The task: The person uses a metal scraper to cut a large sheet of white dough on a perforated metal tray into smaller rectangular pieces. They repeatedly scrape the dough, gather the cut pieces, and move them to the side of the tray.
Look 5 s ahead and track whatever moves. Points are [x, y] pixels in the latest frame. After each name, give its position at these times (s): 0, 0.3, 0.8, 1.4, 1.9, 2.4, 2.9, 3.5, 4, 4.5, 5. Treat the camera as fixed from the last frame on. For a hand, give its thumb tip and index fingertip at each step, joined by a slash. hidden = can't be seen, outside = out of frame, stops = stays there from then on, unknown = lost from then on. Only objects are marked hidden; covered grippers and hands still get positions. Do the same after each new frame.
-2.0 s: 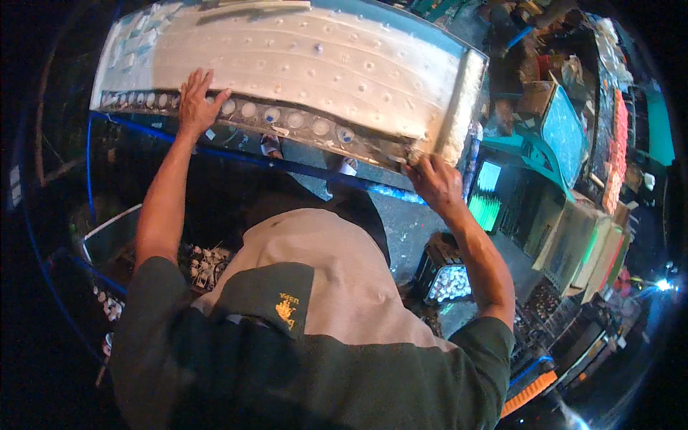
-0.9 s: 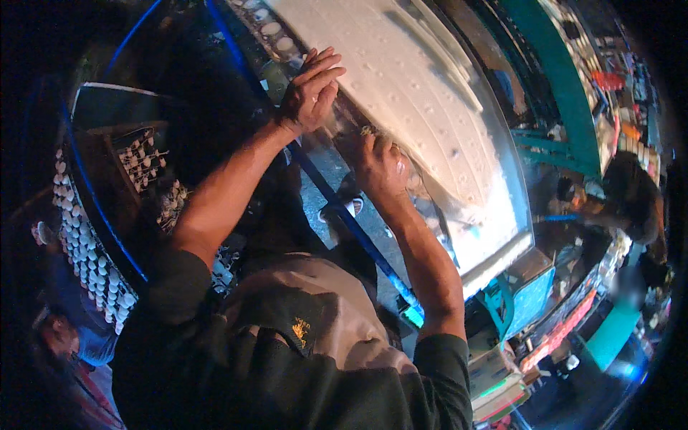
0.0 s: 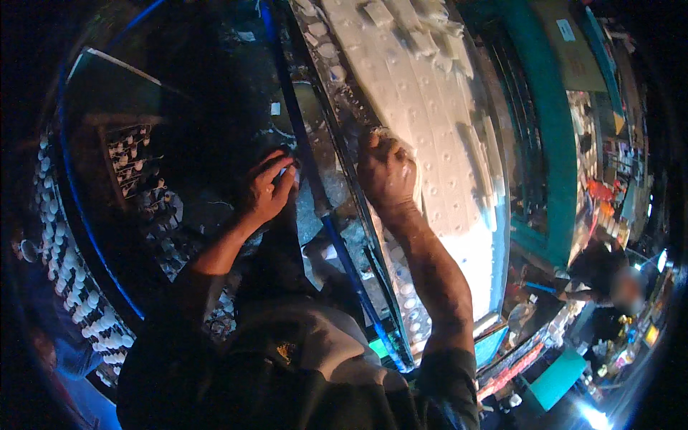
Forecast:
metal scraper: [371, 125] [379, 135] hidden hidden hidden hidden [341, 6] [435, 208] [457, 308] [454, 287] [464, 251]
crumpled white dough strip: hidden hidden hidden hidden hidden hidden hidden [383, 70] [385, 121] [377, 170] [381, 151]
left hand: [288, 174]/[287, 162] [290, 182]/[289, 172] [286, 199]/[285, 185] [272, 204]/[271, 189] [269, 208]/[268, 189] [259, 185]/[256, 163] outside outside [369, 185]/[399, 170] [342, 86]/[376, 81] [341, 99]/[377, 100]
right hand: [371, 156]/[374, 138] [380, 167]/[385, 141] [354, 112]/[354, 90] [347, 75]/[352, 56] [325, 32]/[334, 19] outside [340, 26]/[354, 37] [425, 253]/[415, 255] [422, 314]/[425, 309] [432, 278]/[432, 292] [433, 254]/[441, 245]

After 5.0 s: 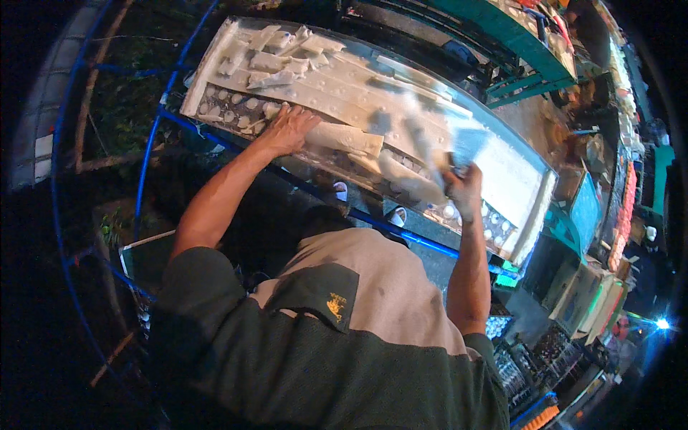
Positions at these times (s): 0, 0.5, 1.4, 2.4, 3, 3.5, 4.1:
metal scraper: [464, 150] [395, 148] [503, 240] [502, 215] [491, 215] [478, 207] [454, 191]
crumpled white dough strip: [349, 143] [334, 149] [377, 174] [389, 176] stops
left hand: [299, 138]/[318, 117] [324, 152]/[336, 123] [359, 170]/[376, 146] [451, 203]/[466, 179] [441, 196]/[451, 169] [441, 198]/[449, 171] [426, 181]/[429, 154]
right hand: [445, 173]/[445, 162] [399, 179]/[399, 163] [486, 254]/[493, 259] [497, 227]/[501, 230] [496, 229]/[506, 224] [483, 222]/[492, 217] [462, 206]/[466, 195]

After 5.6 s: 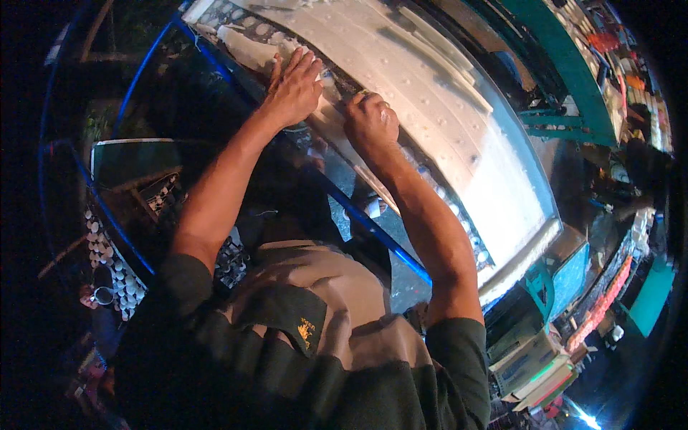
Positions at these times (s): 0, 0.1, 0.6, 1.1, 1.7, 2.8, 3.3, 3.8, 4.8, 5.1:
metal scraper: [342, 90] [334, 76] [295, 44] [275, 27] [262, 25] [230, 4] [256, 12] [256, 21] [290, 17] [298, 13]
crumpled white dough strip: [260, 56] [251, 51] [231, 38] [222, 32] [216, 32] hidden hidden hidden [281, 75] [281, 75]
left hand: [317, 83]/[316, 60] [312, 83]/[311, 60] [282, 76]/[284, 52] [272, 67]/[269, 62] [276, 71]/[260, 46] [271, 57]/[231, 40] [260, 53]/[235, 39] [237, 15]/[230, 2] [288, 15]/[294, 24] [289, 18]/[295, 28]
right hand: [353, 113]/[357, 97] [344, 104]/[346, 88] [300, 67]/[304, 51] [270, 51]/[278, 41] [263, 38]/[265, 26] [233, 22]/[239, 16] [260, 24]/[259, 9] [263, 32]/[274, 30] [303, 13]/[312, 15] [312, 15]/[322, 16]

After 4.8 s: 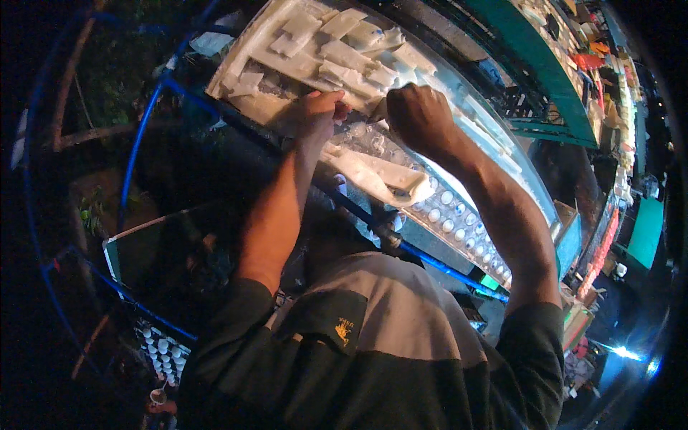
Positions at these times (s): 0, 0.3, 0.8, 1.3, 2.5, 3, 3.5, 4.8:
metal scraper: [376, 111] [384, 107] [377, 108] [386, 117] [373, 105] [385, 114] [373, 108] [447, 190]
left hand: [341, 86]/[344, 94] [344, 92]/[347, 100] [342, 92]/[346, 101] [363, 93]/[370, 78] [339, 117]/[339, 106] [356, 113]/[376, 88] [359, 111]/[370, 94] [352, 102]/[367, 98]
right hand: [394, 111]/[400, 112] [405, 115]/[412, 115] [393, 115]/[396, 115] [400, 147]/[404, 143] [386, 121]/[393, 119] [400, 126]/[409, 126] [372, 111]/[396, 103] [456, 227]/[451, 214]

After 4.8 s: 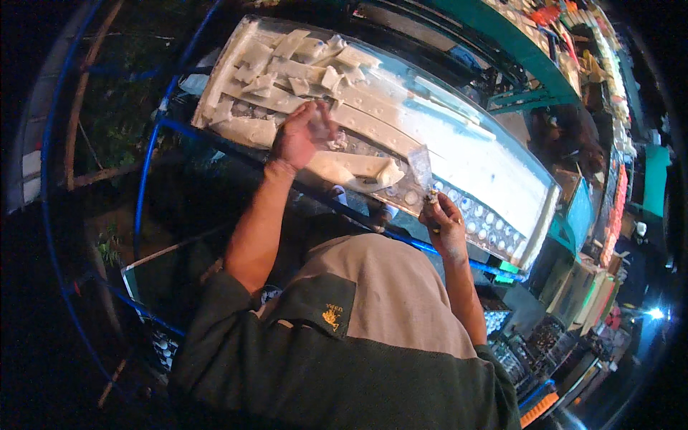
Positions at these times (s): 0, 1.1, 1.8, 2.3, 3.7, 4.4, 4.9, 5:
metal scraper: [421, 172] hidden [438, 205] stops
long flat white dough strip: [371, 127] [371, 127] [371, 127] [371, 127] [371, 127] [371, 127] [399, 139] [397, 142]
small blue and white plug: [338, 140] hidden hidden [414, 297] hidden [504, 295] [508, 258] [507, 244]
left hand: [307, 107]/[322, 102] [449, 205]/[460, 178] [422, 181]/[425, 167] [413, 138]/[417, 113] [428, 149]/[434, 125] [440, 176]/[452, 154] [447, 167]/[455, 157] [446, 170]/[454, 158]
right hand: [433, 205]/[430, 194] [462, 174]/[450, 170] [501, 292]/[492, 295] [417, 294]/[415, 295] [476, 297]/[468, 299] [513, 288]/[510, 284] [517, 248]/[510, 241] [515, 237]/[507, 232]

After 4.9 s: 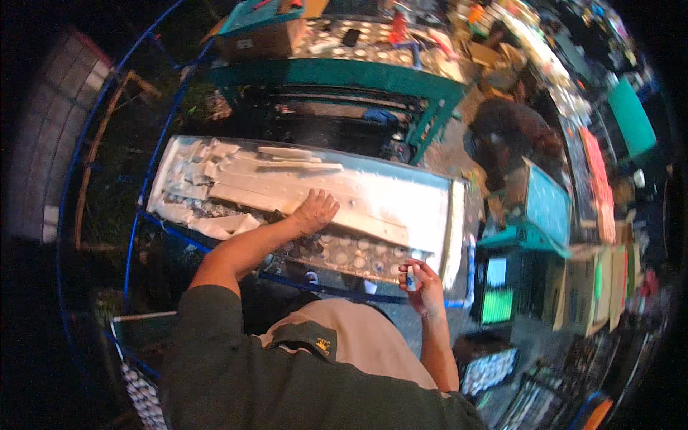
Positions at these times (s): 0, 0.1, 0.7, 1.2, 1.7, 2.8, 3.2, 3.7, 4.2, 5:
long flat white dough strip: [301, 206] [298, 208] [277, 205] [283, 210] [311, 154] [236, 161] [256, 197] [301, 232] [313, 241] [191, 213]
small blue and white plug: [411, 279] [406, 265] [390, 212] hidden hidden hidden hidden hidden hidden hidden
left hand: [326, 214]/[333, 202] [326, 216]/[331, 203] [332, 234]/[338, 213] [327, 244]/[337, 217] [300, 177]/[306, 132] [244, 136]/[251, 129] [275, 180]/[283, 176] [321, 230]/[319, 228] [323, 252]/[315, 261] [236, 229]/[228, 224]
right hand: [416, 264]/[409, 261] [410, 254]/[401, 252] [381, 213]/[384, 209] [357, 81]/[362, 82] [358, 192]/[343, 172] [277, 178]/[279, 182] [338, 211]/[344, 206] [360, 253]/[369, 248] [361, 253]/[359, 246] [256, 228]/[242, 206]

